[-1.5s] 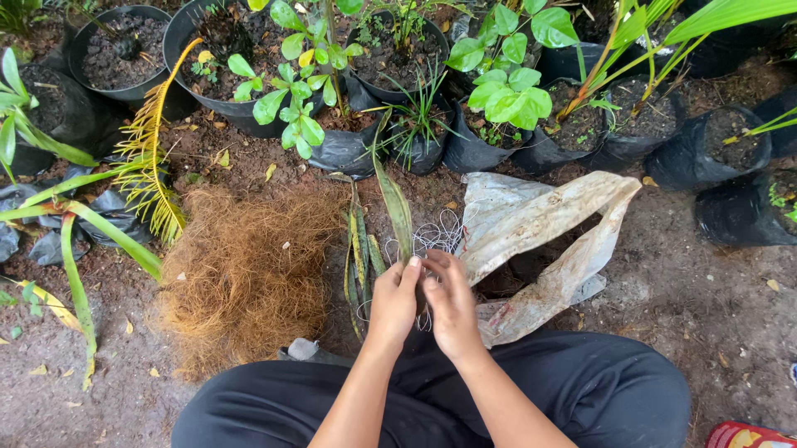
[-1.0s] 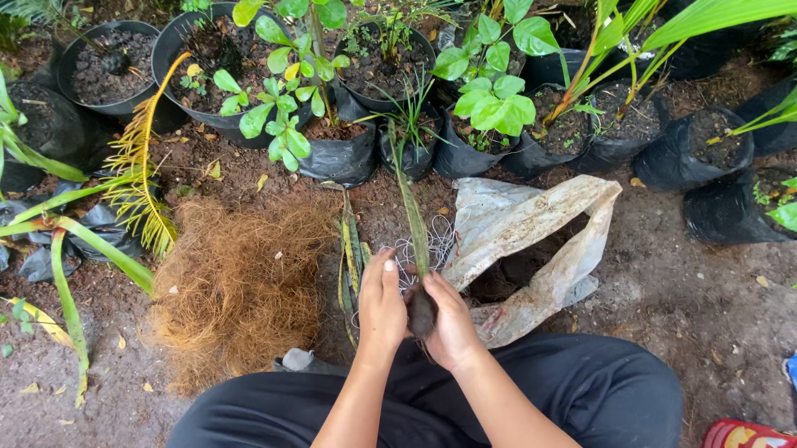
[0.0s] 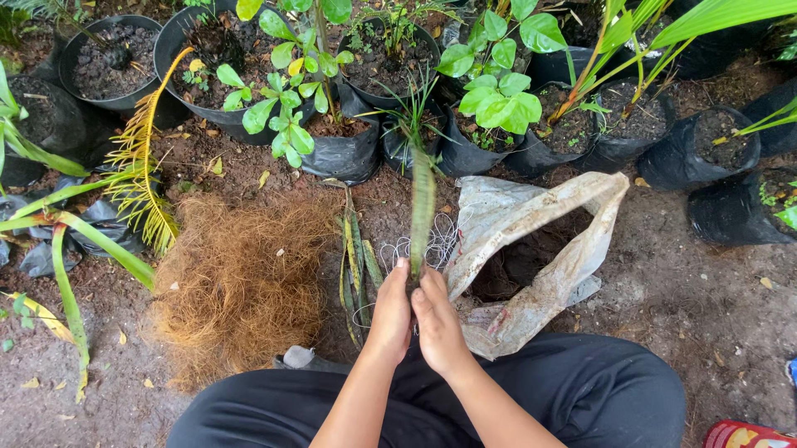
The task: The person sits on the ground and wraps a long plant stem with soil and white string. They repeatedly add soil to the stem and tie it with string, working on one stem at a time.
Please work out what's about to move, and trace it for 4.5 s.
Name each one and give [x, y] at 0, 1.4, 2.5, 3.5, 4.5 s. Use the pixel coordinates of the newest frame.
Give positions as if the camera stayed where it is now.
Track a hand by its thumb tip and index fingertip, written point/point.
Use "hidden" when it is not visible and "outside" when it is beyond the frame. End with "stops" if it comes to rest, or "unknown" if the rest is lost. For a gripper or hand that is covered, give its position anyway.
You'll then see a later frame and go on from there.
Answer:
long green snake plant leaf with soil ball: [421, 224] [440, 236] [392, 217] [396, 219] [407, 223]
left hand: [400, 260]/[424, 266] [383, 257]/[394, 258] [404, 260]/[404, 287] [399, 276]/[406, 275] [392, 274]/[404, 258]
right hand: [417, 290]/[408, 265] [435, 274]/[435, 294] [437, 280]/[431, 266] [431, 283]/[425, 271] [430, 283]/[422, 272]

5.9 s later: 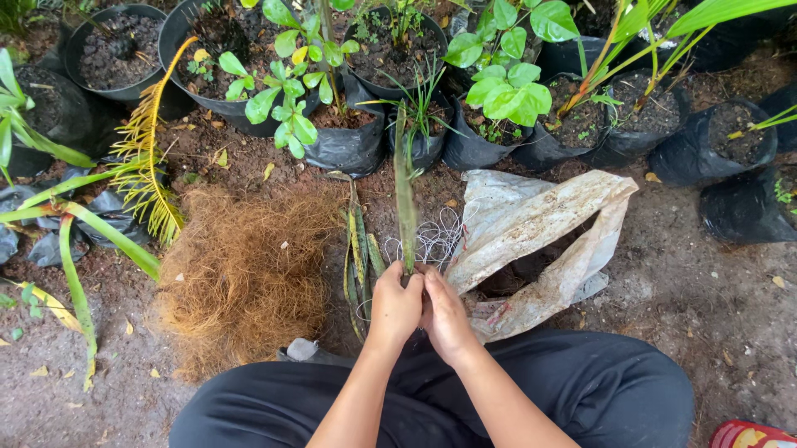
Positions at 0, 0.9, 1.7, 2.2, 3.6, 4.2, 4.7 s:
long green snake plant leaf with soil ball: [406, 214] [450, 191] [421, 214] [433, 215] [403, 214] [414, 212] [400, 201]
left hand: [418, 273]/[415, 273] [416, 267]/[435, 283] [401, 256]/[423, 283] [406, 261]/[419, 250] [416, 261]/[420, 284] [421, 271]/[418, 260] [411, 268]/[420, 279]
right hand: [432, 273]/[408, 265] [433, 276]/[428, 292] [414, 288]/[429, 249] [417, 284]/[417, 259] [422, 280]/[425, 257] [433, 275]/[428, 258] [429, 277]/[425, 259]

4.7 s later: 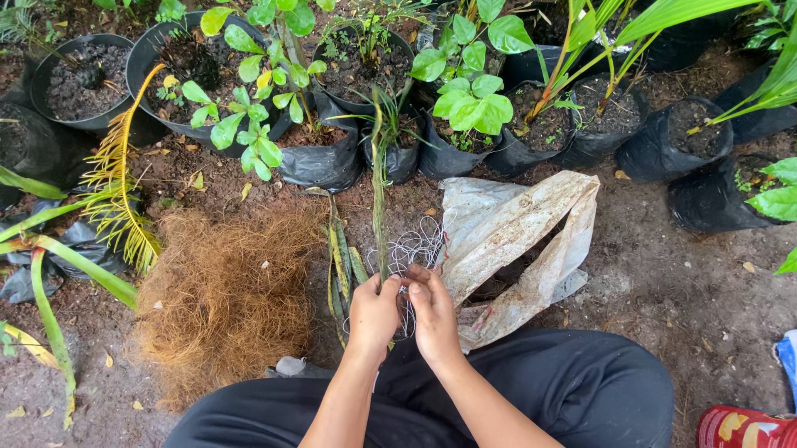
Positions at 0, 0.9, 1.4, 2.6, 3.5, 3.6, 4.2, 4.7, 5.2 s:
long green snake plant leaf with soil ball: [380, 214] [391, 213] [401, 203] [400, 220] [384, 225] [383, 224] [407, 233] [369, 226] [382, 235]
left hand: [394, 279]/[404, 289] [387, 277]/[397, 295] [381, 272]/[401, 275] [378, 267]/[410, 275] [388, 275]/[403, 288] [386, 276]/[397, 285] [378, 266]/[392, 270] [392, 271]/[396, 269] [392, 280]/[400, 299]
right hand: [413, 287]/[409, 269] [416, 284]/[410, 272] [394, 301]/[405, 270] [397, 314]/[397, 275] [406, 292]/[392, 273] [404, 297]/[391, 277] [413, 285]/[413, 315] [401, 299]/[390, 276] [419, 281]/[408, 269]

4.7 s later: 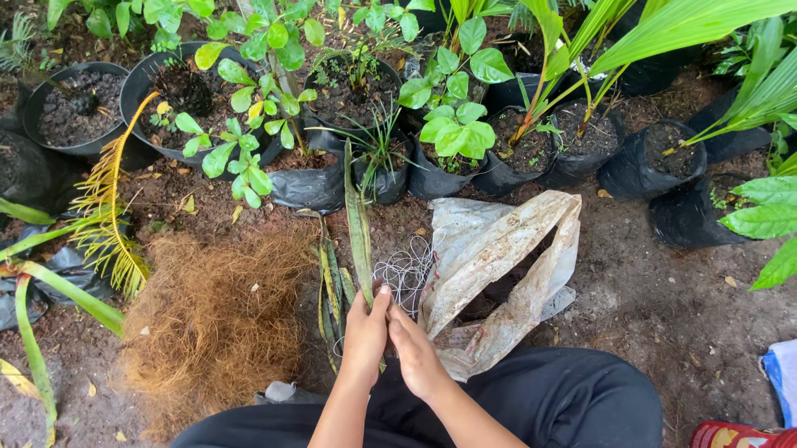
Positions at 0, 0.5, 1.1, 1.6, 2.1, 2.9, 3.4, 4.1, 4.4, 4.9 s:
long green snake plant leaf with soil ball: [361, 246] [375, 255] [396, 249] [390, 261] [391, 255] [367, 256] [377, 258] [402, 261] [397, 262] [369, 262]
left hand: [384, 290]/[388, 288] [385, 300]/[392, 319] [371, 286]/[393, 281] [378, 289]/[398, 293] [363, 287]/[389, 287] [369, 288]/[388, 319] [354, 290]/[373, 289] [370, 289]/[389, 295] [358, 285]/[388, 292] [375, 285]/[391, 317]
right hand: [393, 319]/[382, 295] [411, 300]/[400, 288] [387, 318]/[384, 308] [397, 312]/[388, 314] [401, 314]/[378, 291] [392, 313]/[380, 294] [384, 324]/[373, 314] [398, 317]/[390, 327] [394, 328]/[376, 305] [401, 320]/[410, 289]

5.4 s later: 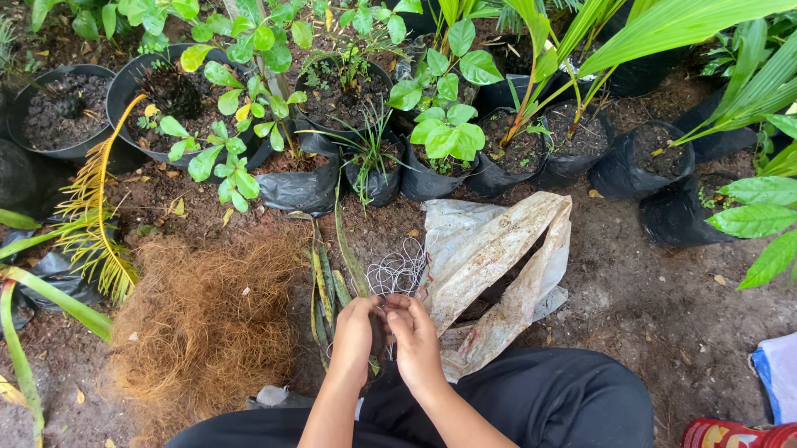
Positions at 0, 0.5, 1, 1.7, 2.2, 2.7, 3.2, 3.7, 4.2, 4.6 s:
long green snake plant leaf with soil ball: [354, 268] [353, 262] [345, 261] [386, 260] [387, 255] [367, 256] [385, 252] [418, 259] [384, 266] [382, 266]
left hand: [369, 297]/[382, 303] [385, 303]/[389, 308] [369, 295]/[377, 315] [359, 289]/[367, 290] [375, 296]/[409, 306] [379, 297]/[396, 321] [337, 291]/[354, 281] [372, 297]/[386, 286] [393, 300]/[398, 329] [385, 308]/[396, 302]
right hand: [392, 316]/[388, 303] [399, 312]/[392, 301] [392, 310]/[378, 304] [389, 313]/[389, 332] [388, 320]/[407, 286] [396, 310]/[391, 292] [388, 309]/[383, 319] [396, 312]/[380, 304] [419, 302]/[423, 283] [414, 304]/[406, 296]

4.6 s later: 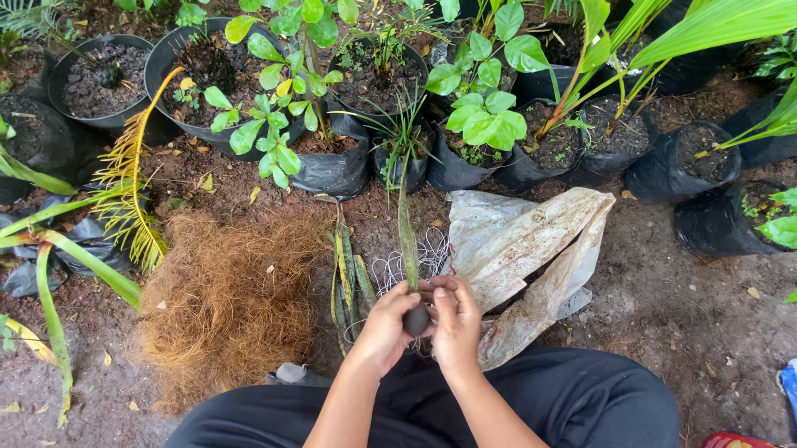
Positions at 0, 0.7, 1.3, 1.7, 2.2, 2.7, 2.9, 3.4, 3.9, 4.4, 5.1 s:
long green snake plant leaf with soil ball: [410, 251] [387, 251] [420, 235] [429, 244] [411, 245] [405, 233] [422, 234] [405, 227] [394, 222] [407, 229] [420, 233]
left hand: [411, 293]/[422, 288] [409, 281]/[409, 305] [391, 270]/[393, 262] [376, 270]/[384, 270] [411, 283]/[436, 291] [412, 285]/[413, 309] [419, 298]/[420, 291] [411, 291]/[406, 286] [397, 280]/[404, 279] [412, 290]/[414, 290] [397, 276]/[414, 280]
right hand: [440, 292]/[432, 284] [444, 288]/[434, 282] [413, 296]/[405, 290] [418, 298]/[427, 320] [421, 296]/[424, 270] [429, 296]/[429, 283] [429, 295]/[427, 284] [432, 293]/[429, 282] [425, 294]/[421, 287] [424, 296]/[420, 289] [413, 291]/[405, 276]

